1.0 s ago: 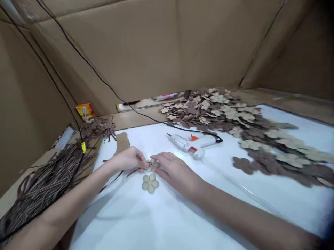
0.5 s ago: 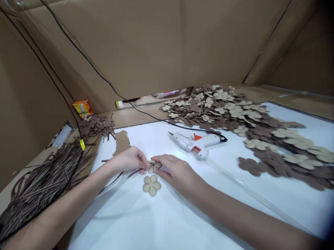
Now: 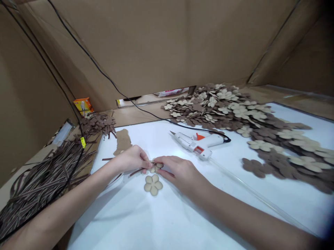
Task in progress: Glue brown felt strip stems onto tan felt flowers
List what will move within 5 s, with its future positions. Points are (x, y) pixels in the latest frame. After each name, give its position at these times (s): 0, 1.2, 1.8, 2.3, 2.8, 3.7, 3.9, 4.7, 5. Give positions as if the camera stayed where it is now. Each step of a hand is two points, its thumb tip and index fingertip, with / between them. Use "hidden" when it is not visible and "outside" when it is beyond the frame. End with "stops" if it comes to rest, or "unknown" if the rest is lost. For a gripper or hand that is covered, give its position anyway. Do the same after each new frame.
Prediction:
left hand: (153, 166)/(149, 170) (154, 166)/(150, 171) (155, 167)/(149, 172) (157, 167)/(150, 172) (160, 167)/(151, 171) (162, 171)/(150, 173) (162, 171)/(150, 172) (158, 167)/(145, 179) (152, 171)/(142, 183)
right hand: (158, 170)/(153, 164) (159, 164)/(153, 164) (158, 161)/(157, 165) (158, 160)/(156, 164) (158, 161)/(158, 164) (160, 165)/(158, 167) (161, 166)/(159, 166) (158, 163)/(157, 158) (157, 163)/(156, 158)

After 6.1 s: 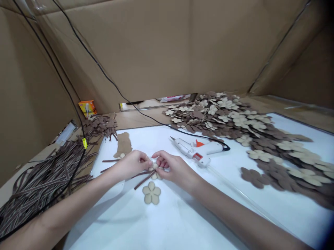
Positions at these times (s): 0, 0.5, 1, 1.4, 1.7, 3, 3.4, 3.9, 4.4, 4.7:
tan felt flower with brown strip stems: (154, 169) (157, 170) (161, 166) (161, 160) (163, 162) (164, 164) (164, 164) (162, 161) stops
left hand: (154, 164)/(151, 170) (157, 170)/(153, 175) (160, 167)/(156, 170) (160, 162)/(156, 166) (163, 166)/(156, 168) (166, 166)/(158, 171) (163, 166)/(158, 171) (165, 164)/(159, 169) (160, 157)/(157, 168) (161, 160)/(162, 164)
right hand: (159, 170)/(153, 160) (161, 170)/(156, 154) (160, 167)/(160, 158) (160, 163)/(164, 167) (162, 168)/(168, 169) (161, 170)/(166, 173) (161, 168)/(167, 171) (162, 163)/(165, 167) (162, 160)/(162, 163) (156, 171)/(158, 159)

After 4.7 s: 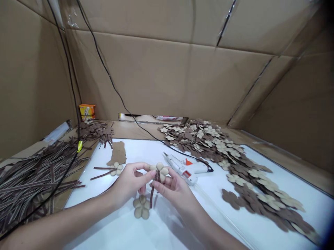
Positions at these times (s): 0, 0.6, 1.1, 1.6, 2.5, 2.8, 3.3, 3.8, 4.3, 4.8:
tan felt flower with brown strip stems: (159, 172) (156, 169) (157, 172) (158, 178) (162, 184) (162, 184) (163, 185) (162, 184) (161, 177) (161, 179)
left hand: (157, 171)/(156, 176) (153, 167)/(151, 179) (156, 171)/(153, 177) (158, 179)/(157, 182) (161, 185)/(161, 190) (161, 185)/(162, 191) (162, 185)/(163, 190) (165, 186)/(159, 189) (159, 177)/(152, 185) (160, 180)/(155, 188)
right hand: (153, 180)/(153, 171) (155, 179)/(159, 166) (166, 168)/(167, 163) (163, 175)/(162, 177) (170, 181)/(165, 185) (171, 182)/(166, 186) (168, 181)/(167, 172) (165, 183)/(165, 189) (160, 174)/(162, 182) (162, 178)/(166, 187)

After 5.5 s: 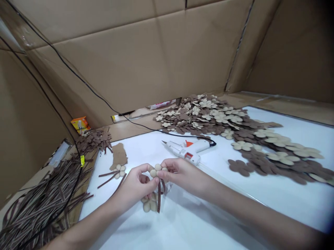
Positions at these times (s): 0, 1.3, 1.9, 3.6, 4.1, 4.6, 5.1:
tan felt flower with brown strip stems: (158, 173) (152, 170) (107, 171) hidden hidden hidden hidden
long brown felt strip: (120, 185) (120, 185) (120, 185) (120, 185) (120, 185) (100, 206) (98, 197)
left hand: (160, 177)/(155, 179) (155, 167)/(153, 169) (101, 152)/(119, 172) (97, 158)/(96, 150) (92, 219)/(90, 215) (100, 208)/(98, 211) (107, 185)/(108, 192)
right hand: (154, 172)/(161, 177) (158, 173)/(154, 160) (149, 181)/(152, 192) (220, 151)/(217, 154) unknown

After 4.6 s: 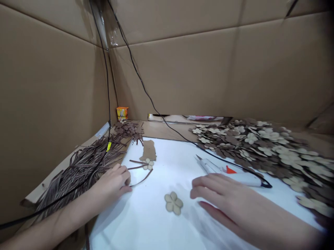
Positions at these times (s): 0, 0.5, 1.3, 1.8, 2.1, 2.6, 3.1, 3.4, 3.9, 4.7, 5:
long brown felt strip: (137, 184) (149, 176) (164, 174) (162, 174) (161, 176) (159, 177) (159, 177) (162, 176) (164, 184) (165, 185) (163, 192)
left hand: (129, 185)/(127, 187) (152, 171)/(149, 177) (167, 167)/(166, 167) (162, 167)/(162, 167) (162, 166)/(160, 168) (157, 170)/(156, 168) (158, 169)/(157, 169) (167, 172)/(162, 173) (171, 181)/(166, 179) (172, 179)/(168, 183) (169, 183)/(165, 189)
right hand: (200, 199)/(195, 201) (157, 180)/(143, 169) (159, 170)/(160, 172) (160, 169)/(161, 176) (158, 170)/(159, 175) (157, 179)/(161, 188) (156, 179)/(160, 188) (162, 166)/(160, 165) (165, 172)/(168, 179) (166, 171)/(169, 182) (168, 170)/(164, 174)

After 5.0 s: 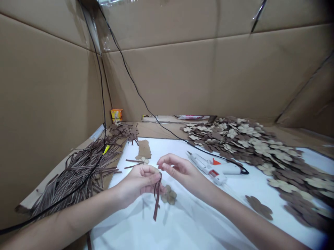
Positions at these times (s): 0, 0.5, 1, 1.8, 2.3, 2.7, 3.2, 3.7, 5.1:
long brown felt strip: (158, 183) (156, 183) (159, 179) (157, 177) (160, 185) (159, 184) (162, 189) (158, 185) (154, 192)
left hand: (163, 174)/(160, 180) (159, 176)/(157, 179) (161, 177)/(159, 180) (158, 173)/(158, 175) (160, 179)/(160, 181) (161, 176)/(162, 180) (166, 186)/(166, 185) (167, 184)/(167, 179) (165, 181)/(165, 187)
right hand: (163, 164)/(159, 167) (158, 180)/(157, 174) (164, 174)/(160, 175) (164, 201)/(157, 199) (155, 172)/(160, 178) (156, 172)/(160, 178) (162, 175)/(163, 181) (163, 169)/(163, 176) (156, 174)/(159, 181)

